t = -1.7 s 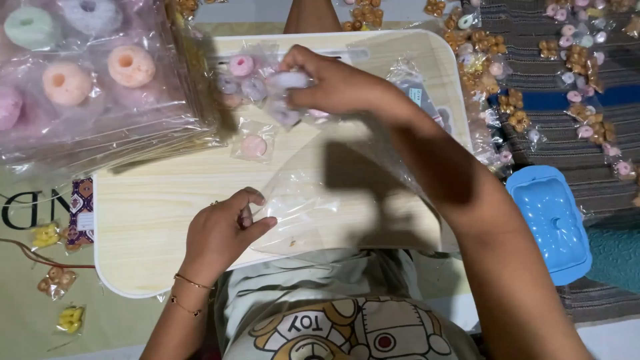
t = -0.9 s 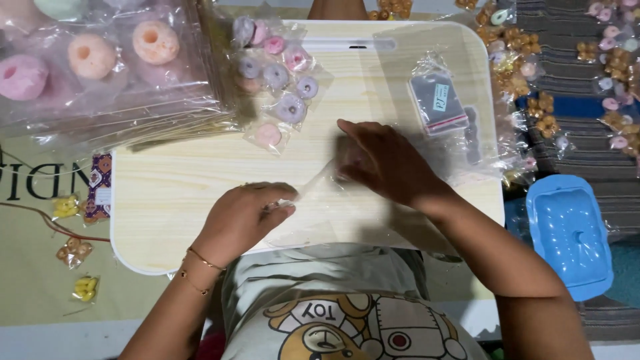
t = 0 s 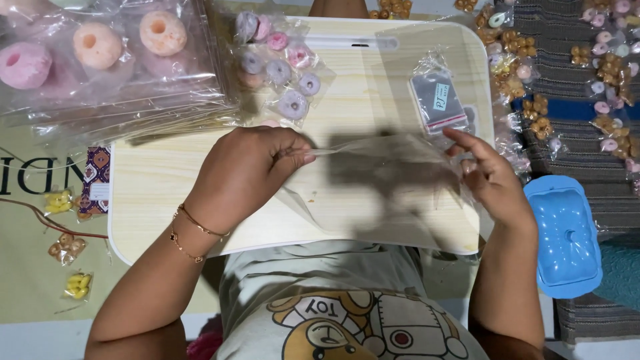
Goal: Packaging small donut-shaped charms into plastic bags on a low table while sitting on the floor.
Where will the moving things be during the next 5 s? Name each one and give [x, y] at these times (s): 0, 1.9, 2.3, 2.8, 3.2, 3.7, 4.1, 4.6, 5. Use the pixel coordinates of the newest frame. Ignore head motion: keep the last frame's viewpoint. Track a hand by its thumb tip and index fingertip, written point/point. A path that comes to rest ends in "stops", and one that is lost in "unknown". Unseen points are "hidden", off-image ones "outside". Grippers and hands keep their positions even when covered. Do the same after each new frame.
wrapped pink donut charm: hidden [532, 187] [530, 190] [524, 196] [522, 197] [511, 192] [484, 213] hidden hidden
large clear plastic bag: [375, 185] outside outside outside outside [124, 137] [387, 145] [366, 160] [358, 163]
left hand: [309, 158]/[307, 152] outside outside outside outside unknown
right hand: [463, 166]/[450, 134] [539, 146]/[531, 134] [537, 149]/[529, 138] [536, 154]/[527, 144] [533, 155]/[521, 145] [521, 155]/[507, 144] [485, 175]/[470, 164] [384, 193]/[378, 173] [380, 195]/[375, 173]

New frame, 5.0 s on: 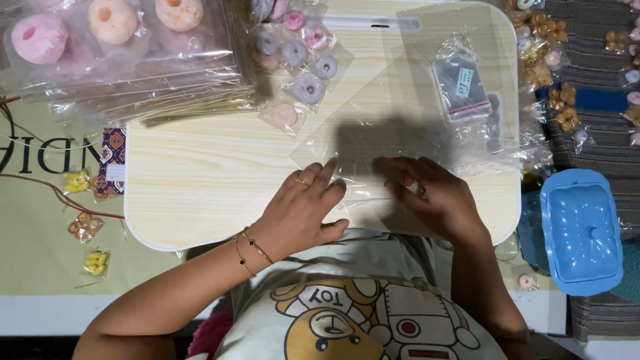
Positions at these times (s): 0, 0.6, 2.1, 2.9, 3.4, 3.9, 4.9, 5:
large clear plastic bag: [370, 150] [368, 152] hidden [374, 162] [9, 235] [384, 228] [409, 152] [420, 145]
left hand: [346, 221]/[340, 186] [170, 195]/[147, 165] [326, 162]/[332, 145] [318, 198]/[329, 178] [98, 263]/[115, 258] [336, 199]/[342, 210] [381, 181]/[384, 177] [374, 176]/[378, 172]

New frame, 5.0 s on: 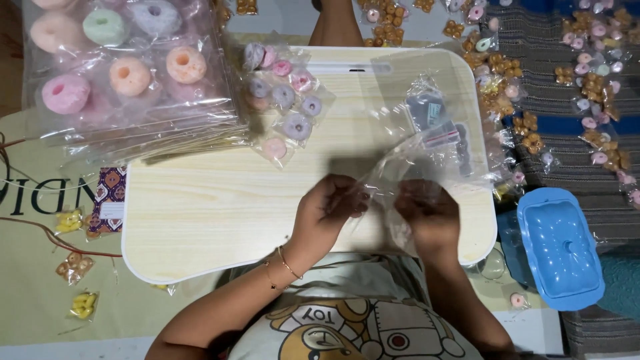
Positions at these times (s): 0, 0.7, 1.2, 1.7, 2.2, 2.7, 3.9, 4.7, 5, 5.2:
wrapped pink donut charm: hidden hidden [332, 137] [258, 175] stops
large clear plastic bag: [395, 165] [380, 173] [376, 204] [389, 163] [409, 136] [398, 152] [360, 163] [374, 148] [373, 137] [366, 148]
wrapped lavender donut charm: [296, 126] [296, 126] [296, 126] [296, 126] [296, 126] [296, 126] [296, 126] [301, 144] [309, 136] [365, 180]
left hand: [356, 195]/[359, 191] [342, 220]/[340, 230] [346, 253]/[358, 246] [351, 224]/[364, 185] [398, 257]/[417, 246] [379, 261]/[393, 251] [361, 225]/[374, 221] [362, 228]/[381, 221] [361, 228]/[381, 220] [357, 223]/[377, 215]
right hand: [397, 196]/[402, 194] [367, 219]/[343, 212] [329, 145]/[329, 137] [363, 247]/[356, 226] [381, 166]/[396, 127] [372, 194]/[406, 144] [368, 252]/[355, 238] [311, 160]/[298, 127] [317, 148]/[307, 130] [371, 195]/[360, 170]

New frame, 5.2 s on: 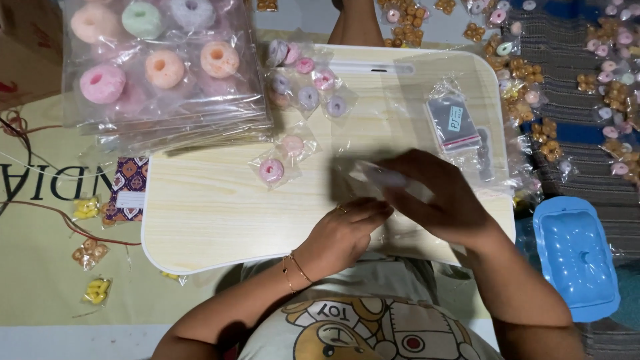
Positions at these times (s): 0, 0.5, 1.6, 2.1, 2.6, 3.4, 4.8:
large clear plastic bag: [380, 145] [381, 162] [379, 146] [384, 145] [383, 148] [388, 150] [413, 187]
wrapped lavender donut charm: [382, 176] [382, 223] hidden [384, 144] [385, 150] hidden [387, 137]
left hand: [368, 221]/[389, 214] [370, 219]/[391, 196] [377, 218]/[404, 202] [381, 218]/[411, 205] [379, 219]/[412, 207] [381, 224]/[411, 215] [373, 188]/[374, 151]
right hand: [385, 192]/[374, 166] [395, 248]/[390, 216] [376, 192]/[379, 166] [375, 194]/[373, 160] [369, 197]/[379, 160] [378, 189]/[387, 164] [376, 183]/[381, 144]

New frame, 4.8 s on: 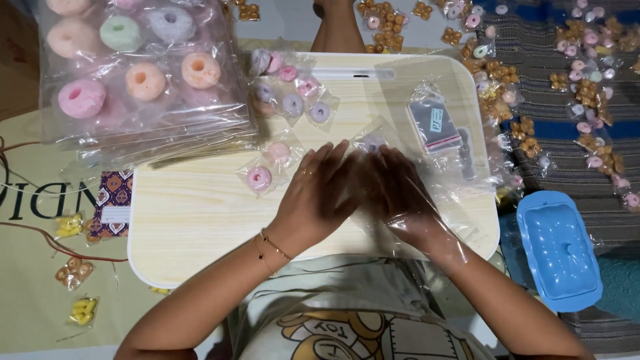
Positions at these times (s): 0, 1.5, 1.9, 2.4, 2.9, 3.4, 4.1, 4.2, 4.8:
wrapped pink donut charm: [259, 178] [259, 178] [259, 178] [259, 178] [259, 178] [259, 178] [259, 178] [259, 178] [273, 189]
large clear plastic bag: [400, 195] [401, 186] [399, 185] [397, 186] [397, 184] [400, 189] [395, 188] [393, 189] [389, 185]
wrapped lavender donut charm: [372, 146] [369, 133] [367, 135] [363, 135] [352, 127] stops
left hand: [360, 199]/[360, 162] [348, 174]/[348, 141] [342, 172]/[348, 138] [354, 180]/[357, 142] [362, 190]/[358, 143] [358, 183]/[359, 144] [348, 172]/[349, 145] [345, 171]/[350, 153] [270, 199]/[262, 180]
right hand: [364, 192]/[366, 152] [361, 183]/[365, 141] [370, 193]/[372, 143] [374, 187]/[369, 154] [370, 190]/[369, 153] [381, 216]/[382, 177] [446, 275]/[438, 269] [445, 279]/[440, 276] [439, 244]/[435, 239]

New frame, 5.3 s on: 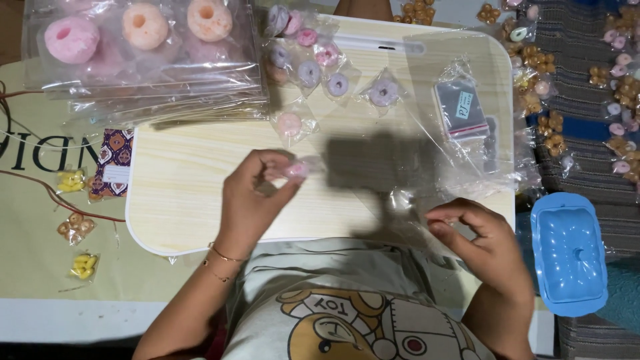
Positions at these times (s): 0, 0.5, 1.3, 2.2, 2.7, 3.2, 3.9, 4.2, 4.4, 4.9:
wrapped pink donut charm: [297, 170] [369, 204] [371, 209] [366, 215] [356, 225] [375, 221] [459, 194] [481, 179] [476, 180] [476, 182]
left hand: [299, 180]/[288, 157] [375, 211]/[368, 211] [374, 212]/[369, 213] [370, 208]/[370, 206] [365, 206]/[365, 210] [375, 215]/[375, 211] [391, 236]/[394, 208] [375, 225]/[374, 204] [372, 211]/[372, 195] [392, 230]/[396, 194]
right hand: [433, 230]/[428, 214] [395, 207]/[395, 196] [395, 208]/[391, 211] [373, 219]/[374, 211] [372, 218]/[373, 222] [400, 210]/[393, 215] [477, 184]/[473, 192] [515, 167]/[504, 172] [511, 164]/[497, 174] [513, 167]/[499, 177]

